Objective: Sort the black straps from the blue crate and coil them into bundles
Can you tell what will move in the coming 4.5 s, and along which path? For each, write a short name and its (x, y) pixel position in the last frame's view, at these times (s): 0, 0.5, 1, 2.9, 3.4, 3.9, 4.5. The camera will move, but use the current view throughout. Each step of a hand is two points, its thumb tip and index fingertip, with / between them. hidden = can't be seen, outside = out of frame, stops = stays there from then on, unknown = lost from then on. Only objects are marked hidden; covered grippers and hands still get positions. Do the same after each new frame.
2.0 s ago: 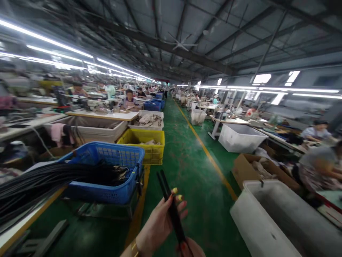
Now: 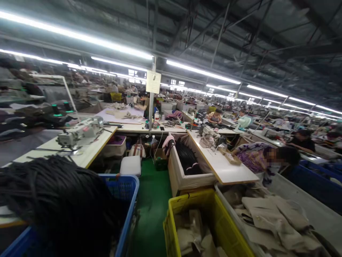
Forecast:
blue and white fabric strip: hidden hidden hidden hidden (170, 126) (157, 109) (138, 128)

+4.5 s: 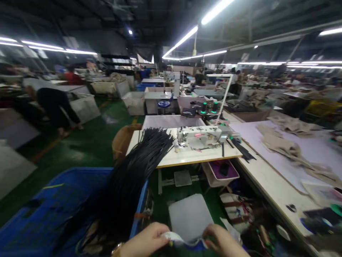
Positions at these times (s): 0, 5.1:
right hand: (208, 242)/(202, 234) (139, 155)/(135, 149)

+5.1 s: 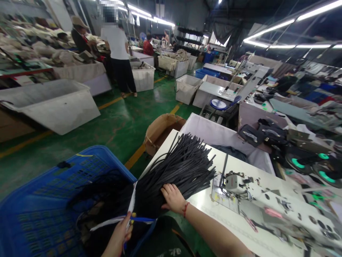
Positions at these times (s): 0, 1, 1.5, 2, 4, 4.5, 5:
blue and white fabric strip: hidden (128, 212) (119, 218) (119, 215) (140, 187) (129, 192) (134, 194)
right hand: (163, 210)/(162, 190) (170, 194)/(166, 176) (153, 199)/(146, 181) (126, 207)/(120, 208) (139, 154)/(143, 160) (128, 165)/(133, 174) (135, 164)/(140, 172)

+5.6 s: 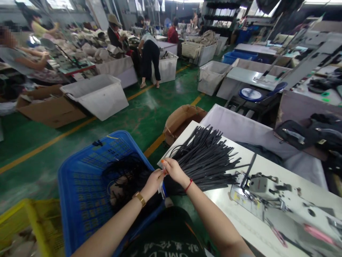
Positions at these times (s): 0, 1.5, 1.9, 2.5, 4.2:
blue and white fabric strip: (162, 187) (168, 175) (170, 169) (148, 168) (153, 167)
left hand: (166, 173)/(166, 178) (174, 163)/(171, 168) (173, 163)/(174, 168) (145, 168)/(149, 170) (165, 186)/(156, 197)

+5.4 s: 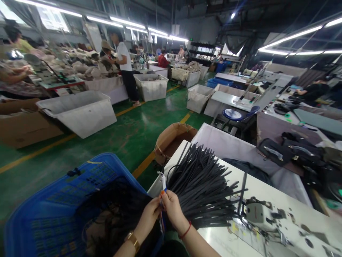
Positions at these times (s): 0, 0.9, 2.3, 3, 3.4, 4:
large bundle of black straps: (174, 200) (174, 200) (174, 200) (162, 199) stops
blue and white fabric strip: (163, 198) (142, 204) (152, 197) (146, 197) (143, 197) (144, 199)
left hand: (164, 206)/(168, 203) (156, 200)/(157, 202) (149, 197)/(151, 187) (145, 198)/(145, 190) (144, 202)/(141, 188) (144, 199)/(142, 188)
right hand: (163, 191)/(159, 199) (143, 203)/(141, 193) unknown

